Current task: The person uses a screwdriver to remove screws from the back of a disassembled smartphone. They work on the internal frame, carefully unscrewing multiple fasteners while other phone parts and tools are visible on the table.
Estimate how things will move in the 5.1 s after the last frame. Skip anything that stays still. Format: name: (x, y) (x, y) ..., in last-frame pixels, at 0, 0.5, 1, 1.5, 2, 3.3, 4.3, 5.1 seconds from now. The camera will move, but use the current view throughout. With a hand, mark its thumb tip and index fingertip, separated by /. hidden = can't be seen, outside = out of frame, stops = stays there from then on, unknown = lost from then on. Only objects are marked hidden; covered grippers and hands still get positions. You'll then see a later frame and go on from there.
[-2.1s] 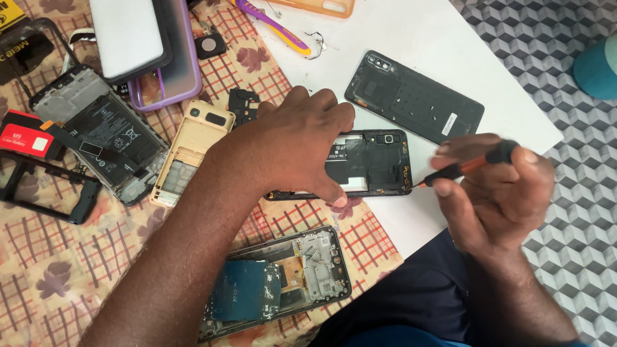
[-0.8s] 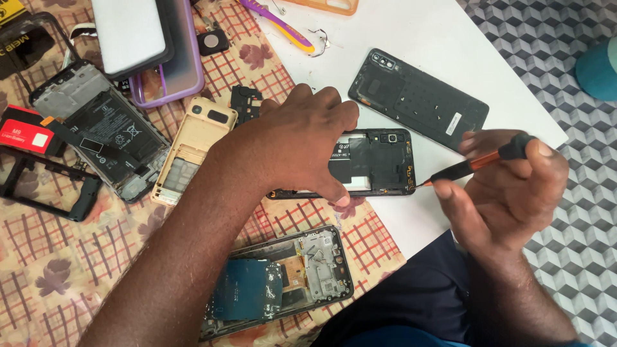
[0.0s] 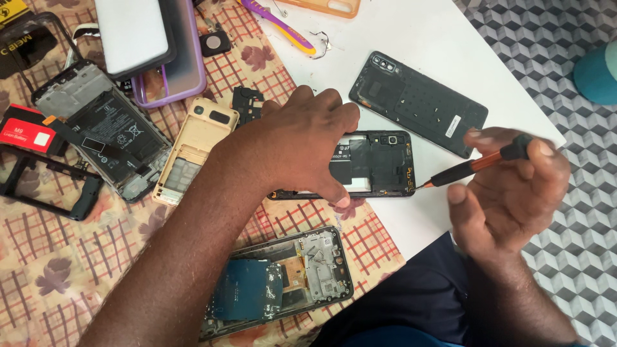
right hand: (455, 183)/(537, 146) (462, 176)/(542, 144) (457, 174)/(537, 138) (456, 175)/(530, 139) (451, 176)/(538, 138) (453, 170)/(535, 135) (447, 183)/(525, 147) (454, 180)/(533, 149)

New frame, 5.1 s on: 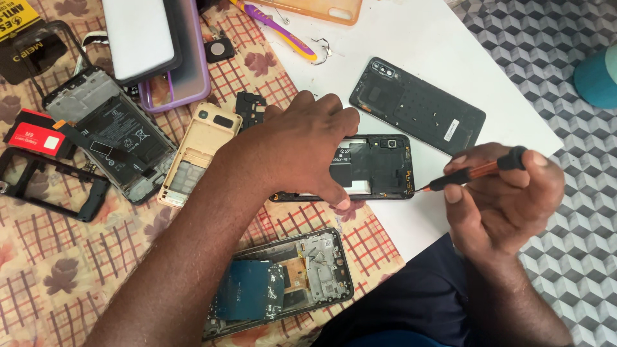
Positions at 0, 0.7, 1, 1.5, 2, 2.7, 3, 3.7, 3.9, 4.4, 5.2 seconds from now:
right hand: (452, 183)/(530, 152) (451, 180)/(534, 148) (442, 184)/(529, 149) (455, 186)/(534, 156) (448, 181)/(531, 161) (436, 188)/(525, 155) (444, 195)/(524, 173) (443, 188)/(527, 161) (456, 188)/(534, 157) (450, 185)/(528, 159) (449, 182)/(529, 153)

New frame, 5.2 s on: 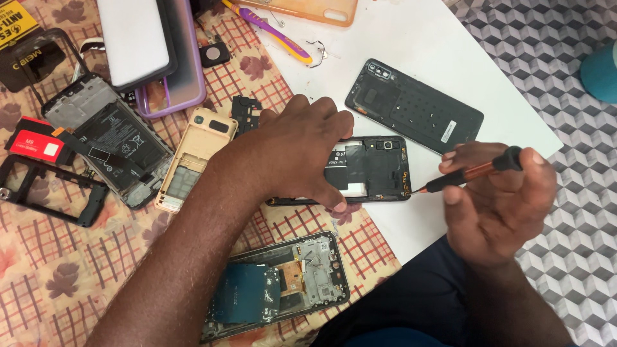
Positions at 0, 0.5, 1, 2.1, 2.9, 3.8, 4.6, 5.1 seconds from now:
black and orange precision screwdriver: (471, 173) (470, 170) (473, 173) (475, 169) (473, 167) (477, 165) (476, 154) (474, 156)
right hand: (446, 185)/(525, 155) (441, 187)/(529, 152) (434, 187)/(531, 153) (455, 181)/(529, 148) (448, 182)/(534, 144) (453, 181)/(535, 147) (456, 165)/(542, 133) (449, 165)/(526, 135)

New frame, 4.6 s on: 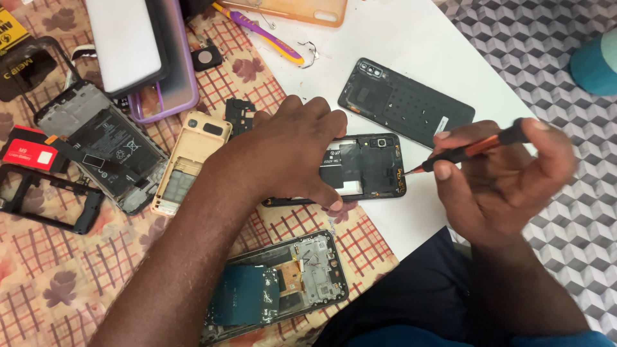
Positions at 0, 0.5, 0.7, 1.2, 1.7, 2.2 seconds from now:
black and orange precision screwdriver: (471, 150) (470, 152) (467, 151) (464, 151) (458, 147) (455, 151)
right hand: (452, 162)/(536, 128) (445, 162)/(521, 130) (442, 161)/(517, 127) (440, 159)/(514, 127) (436, 165)/(502, 121) (440, 167)/(501, 125)

